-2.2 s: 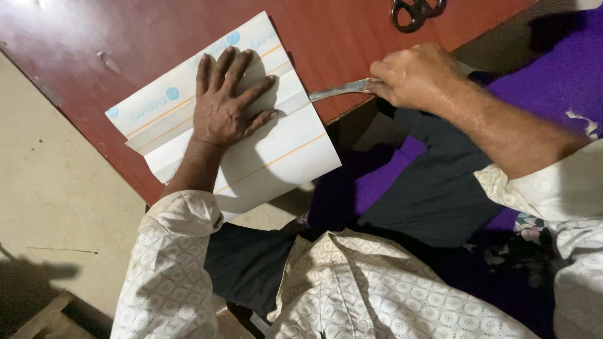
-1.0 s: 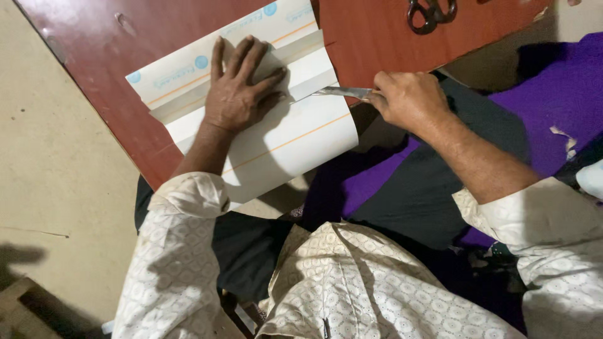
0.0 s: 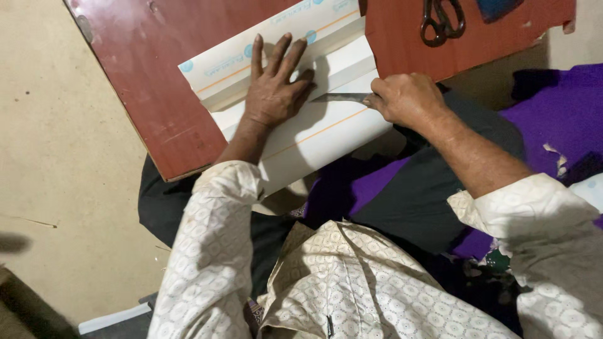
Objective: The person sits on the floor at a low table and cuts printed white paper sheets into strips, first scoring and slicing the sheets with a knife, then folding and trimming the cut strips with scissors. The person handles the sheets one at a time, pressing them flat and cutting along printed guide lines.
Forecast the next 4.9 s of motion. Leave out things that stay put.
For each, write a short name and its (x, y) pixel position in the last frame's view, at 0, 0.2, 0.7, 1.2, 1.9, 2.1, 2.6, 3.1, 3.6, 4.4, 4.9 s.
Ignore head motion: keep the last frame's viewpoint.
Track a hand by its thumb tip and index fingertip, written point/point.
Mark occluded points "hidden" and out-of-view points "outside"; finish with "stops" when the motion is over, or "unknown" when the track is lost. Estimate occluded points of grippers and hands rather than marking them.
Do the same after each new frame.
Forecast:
long knife with wooden handle: (356, 98) (352, 97) (313, 121) (315, 121) (247, 176) (263, 184) (352, 74) (339, 80) (375, 12) (347, 14) (360, 20)
creased white paper strip: (316, 58) (295, 69) (293, 75) (291, 77) (295, 80) (292, 80) (250, 23) (231, 51) (199, 106) (203, 150) (148, 153)
large white sheet with orange lines: (301, 122) (305, 116) (299, 113) (301, 121) (316, 118) (311, 118) (283, 85) stops
left hand: (312, 88)/(310, 75) (280, 104)/(282, 83) (282, 104)/(283, 84) (274, 112)/(278, 87) (274, 111)/(279, 85) (274, 108)/(279, 83) (251, 80)/(230, 58) (230, 101)/(205, 78) (213, 147)/(190, 129) (225, 185)/(218, 179) (178, 193)/(168, 185)
right hand: (366, 99)/(382, 95) (366, 102)/(382, 97) (326, 127)/(342, 122) (326, 126)/(338, 119) (271, 172)/(273, 169) (295, 177)/(305, 169) (359, 127)/(374, 129) (328, 133)/(338, 138) (358, 47)/(375, 51) (336, 94)/(343, 75) (298, 180)/(294, 159)

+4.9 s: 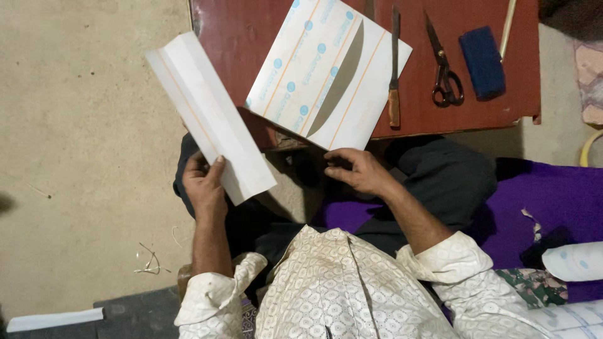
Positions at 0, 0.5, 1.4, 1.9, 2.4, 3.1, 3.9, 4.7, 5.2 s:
creased white paper strip: (211, 118) (322, 105) (364, 116) (359, 121) (428, 82) (447, 62) (379, 78) (361, 102) (450, 51)
large white sheet with orange lines: (330, 75) (330, 75) (330, 75) (330, 75) (330, 75) (330, 75) (330, 75) (330, 75) (351, 71)
left hand: (221, 159)/(214, 151) (312, 146)/(307, 136) (351, 159)/(347, 150) (347, 167)/(344, 155) (326, 167)/(320, 152) (360, 145)/(358, 125) (343, 95)/(364, 91) (354, 112)/(352, 108) (325, 130)/(296, 83)
right hand: (328, 172)/(327, 157) (352, 171)/(352, 148) (376, 164)/(374, 156) (373, 168)/(371, 160) (437, 111)/(438, 104) (447, 90)/(459, 76) (417, 131)/(409, 117) (377, 155)/(365, 135) (453, 81)/(463, 65)

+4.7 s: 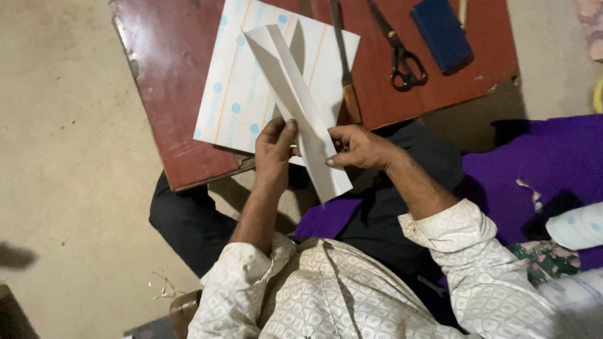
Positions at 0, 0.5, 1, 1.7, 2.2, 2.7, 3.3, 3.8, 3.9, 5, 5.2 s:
long knife with wooden handle: (343, 61) (343, 61) (343, 61) (349, 53) (371, 49) (371, 49) (371, 49) (371, 49) (377, 53) (353, 132) (353, 139)
creased white paper strip: (300, 111) (394, 30) (395, 26) (395, 26) (395, 26) (395, 26) (395, 26) (395, 26) (395, 26) hidden hidden
large white sheet with orange lines: (264, 85) (278, 83) (274, 84) (238, 98) (224, 108) (262, 93) (251, 70) (260, 57) (259, 63) (214, 70) (221, 83)
left hand: (293, 124)/(294, 118) (278, 143)/(236, 103) (248, 118)/(238, 119) (149, 158)/(157, 153) (177, 125)/(186, 118) (231, 131)/(212, 110) (271, 162)/(257, 123) (254, 122)/(253, 118) (267, 124)/(262, 121) (268, 97)/(264, 86) (276, 113)/(285, 91)
right hand: (329, 161)/(314, 142) (405, 61)/(414, 40) (342, 107)/(353, 74) (366, 96)/(377, 54) (300, 155)/(306, 117) (311, 137)/(290, 129) (350, 86)/(347, 62) (369, 81)/(386, 61) (355, 91)/(374, 64) (369, 136)/(382, 131) (366, 145)/(379, 138)

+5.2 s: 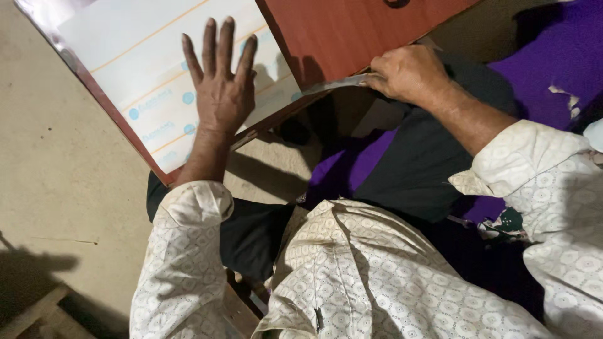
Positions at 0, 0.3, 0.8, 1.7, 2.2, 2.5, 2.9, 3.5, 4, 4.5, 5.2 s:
long knife with wooden handle: (347, 82) (343, 86) (340, 89) (332, 93) (330, 97) (285, 121) (311, 103) (279, 123) (232, 162) (310, 111) outside
large white sheet with orange lines: (165, 57) (172, 52) (170, 47) (205, 36) (204, 40) (208, 39) (227, 35) (222, 40) (230, 33) (216, 23) (216, 23)
left hand: (250, 70)/(252, 41) (280, 119)/(281, 93) (272, 114)/(275, 92) (298, 88)/(300, 71) (265, 111)/(268, 86) (265, 106)/(270, 83) (281, 93)/(279, 75) (258, 106)/(260, 87) (258, 102)/(260, 83) (265, 110)/(227, 41) (272, 128)/(243, 56)
right hand: (364, 84)/(378, 72) (363, 88)/(377, 76) (364, 92)/(380, 81) (349, 95)/(368, 87) (350, 102)/(368, 95) (300, 124)/(316, 120) (329, 104)/(348, 98) (304, 125)/(323, 121) (253, 161)/(265, 153) (365, 115)/(367, 110) (353, 6)/outside

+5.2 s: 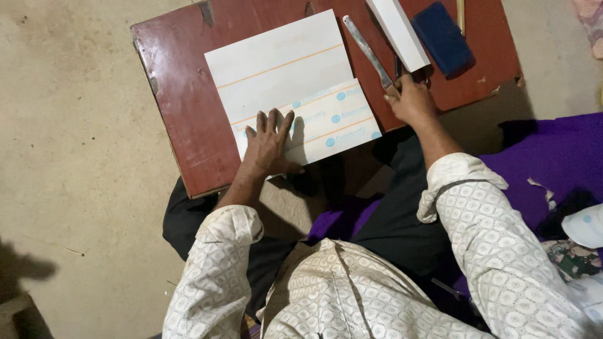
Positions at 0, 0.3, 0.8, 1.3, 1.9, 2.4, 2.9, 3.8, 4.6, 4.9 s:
large white sheet with orange lines: (283, 77) (283, 77) (283, 77) (283, 95) (330, 52) (344, 40) (349, 27) stops
narrow paper piece with blue logos: (309, 127) (314, 133) (302, 158) (217, 187) (202, 165) (221, 127) (238, 116) (224, 113) (222, 106) (221, 106)
left hand: (299, 173)/(290, 111) (307, 187)/(298, 128) (279, 184)/(283, 168) (180, 207)/(183, 205) (202, 199)/(199, 194) (223, 162)/(212, 151) (243, 157)/(199, 136) (252, 159)/(221, 125) (229, 127)/(211, 102) (208, 108)/(196, 88)
right hand: (384, 93)/(397, 83) (383, 96)/(399, 86) (357, 101)/(373, 93) (345, 108)/(359, 94) (398, 50)/(409, 33) (384, 62)/(390, 49) (278, 130)/(279, 111) (254, 120)/(255, 107) (214, 107)/(206, 86) (217, 108)/(208, 87)

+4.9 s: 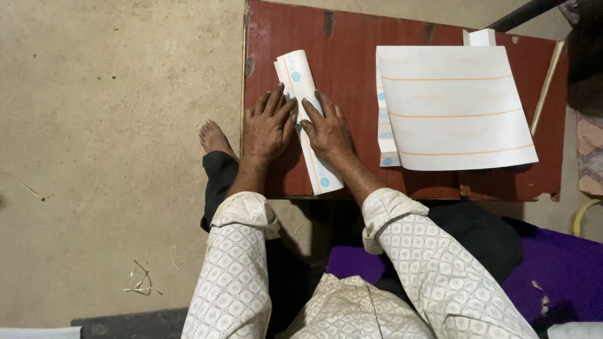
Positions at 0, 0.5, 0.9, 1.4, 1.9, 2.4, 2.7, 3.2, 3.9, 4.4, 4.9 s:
left hand: (295, 119)/(293, 97) (308, 131)/(293, 89) (308, 135)/(291, 94) (307, 139)/(286, 92) stops
right hand: (304, 123)/(304, 101) (309, 84)/(310, 65) (303, 84)/(301, 62) stops

